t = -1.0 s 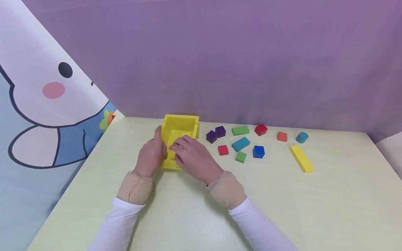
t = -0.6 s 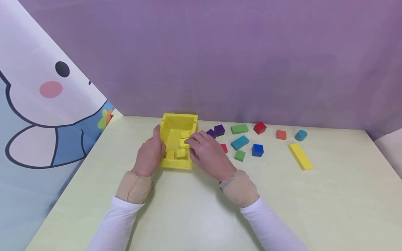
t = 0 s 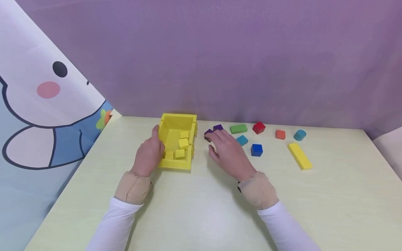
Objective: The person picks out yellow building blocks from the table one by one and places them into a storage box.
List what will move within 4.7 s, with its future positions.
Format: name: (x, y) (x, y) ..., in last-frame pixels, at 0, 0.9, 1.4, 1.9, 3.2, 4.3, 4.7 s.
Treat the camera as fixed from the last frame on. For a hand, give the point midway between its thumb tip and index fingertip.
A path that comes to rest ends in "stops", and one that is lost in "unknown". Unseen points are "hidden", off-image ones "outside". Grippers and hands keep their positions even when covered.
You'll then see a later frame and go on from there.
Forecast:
long yellow rectangular block: (300, 156) (300, 156) (300, 156) (300, 156) (299, 155) (296, 152) (290, 147)
right hand: (205, 142) (226, 145) (239, 145) (253, 144) (289, 146) (288, 145) (283, 140)

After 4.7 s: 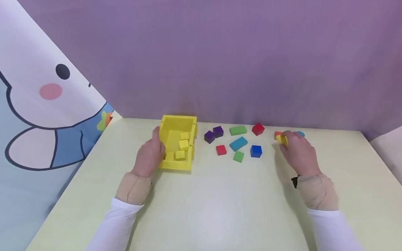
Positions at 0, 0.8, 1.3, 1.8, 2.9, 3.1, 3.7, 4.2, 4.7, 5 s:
long yellow rectangular block: (288, 148) (271, 140) (256, 138) (242, 137) (204, 135) (199, 136) (186, 136) (176, 136) (171, 135) (170, 139)
right hand: (281, 141) (265, 136) (251, 132) (236, 131) (199, 130) (195, 131) (181, 131) (172, 130) (167, 130) (167, 134)

